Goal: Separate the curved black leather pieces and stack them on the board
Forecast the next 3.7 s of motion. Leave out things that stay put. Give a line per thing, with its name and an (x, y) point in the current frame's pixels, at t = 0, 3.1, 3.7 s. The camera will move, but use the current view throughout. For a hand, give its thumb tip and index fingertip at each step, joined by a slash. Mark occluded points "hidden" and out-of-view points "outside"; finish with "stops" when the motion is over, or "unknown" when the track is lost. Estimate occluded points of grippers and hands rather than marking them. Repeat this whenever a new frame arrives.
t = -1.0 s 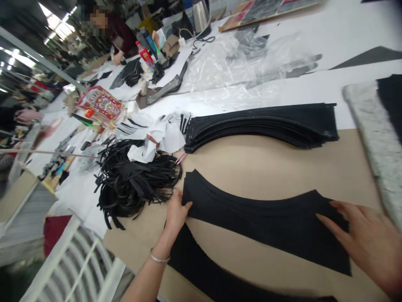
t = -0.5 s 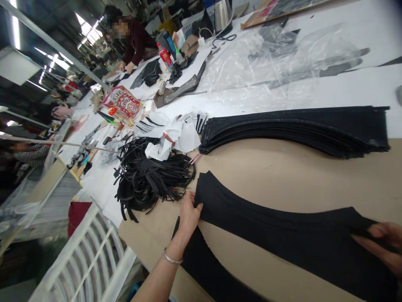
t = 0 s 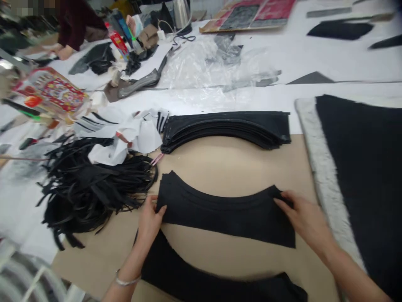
curved black leather piece: (223, 222) (231, 218) (224, 219)
left hand: (168, 205)/(162, 199) (170, 185)/(171, 180) (185, 215)/(189, 206)

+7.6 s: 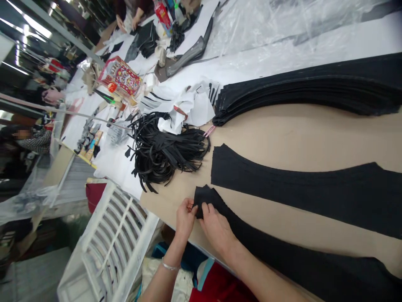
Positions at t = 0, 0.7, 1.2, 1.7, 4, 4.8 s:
curved black leather piece: (289, 261) (288, 256) (268, 247) (302, 225) (286, 199) (284, 198)
left hand: (197, 206)/(195, 205) (227, 233)/(226, 238) (218, 212)/(211, 202) (233, 191)/(227, 181) (225, 171)/(215, 175) (222, 172)/(215, 175)
right hand: (205, 218)/(203, 211) (233, 236)/(232, 200) (356, 299)/outside outside (391, 215)/(395, 221) outside

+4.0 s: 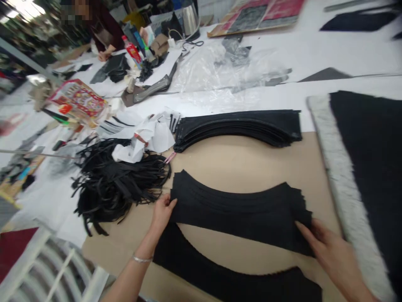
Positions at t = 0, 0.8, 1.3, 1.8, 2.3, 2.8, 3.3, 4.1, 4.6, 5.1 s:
layered bunch of curved black leather pieces: (234, 203) (234, 203) (234, 203) (234, 203) (231, 211) stops
left hand: (179, 200)/(171, 205) (179, 201)/(172, 205) (175, 200)/(172, 204) (198, 213)/(196, 204) (176, 194)/(168, 191) (177, 194)/(172, 193) (178, 194)/(171, 192) (178, 194)/(171, 192) (178, 194)/(172, 192) (179, 194)/(176, 196)
right hand: (299, 226)/(303, 230) (302, 223)/(308, 234) (299, 223)/(306, 233) (303, 223)/(315, 218) (296, 204)/(308, 195) (297, 203)/(305, 198) (297, 205)/(300, 207) (298, 209)/(301, 211) (300, 209)/(307, 205) (294, 201)/(299, 195)

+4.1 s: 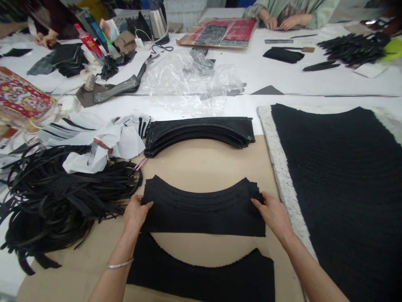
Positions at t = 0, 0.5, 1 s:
right hand: (255, 198)/(257, 200) (255, 198)/(260, 194) (252, 193)/(255, 187)

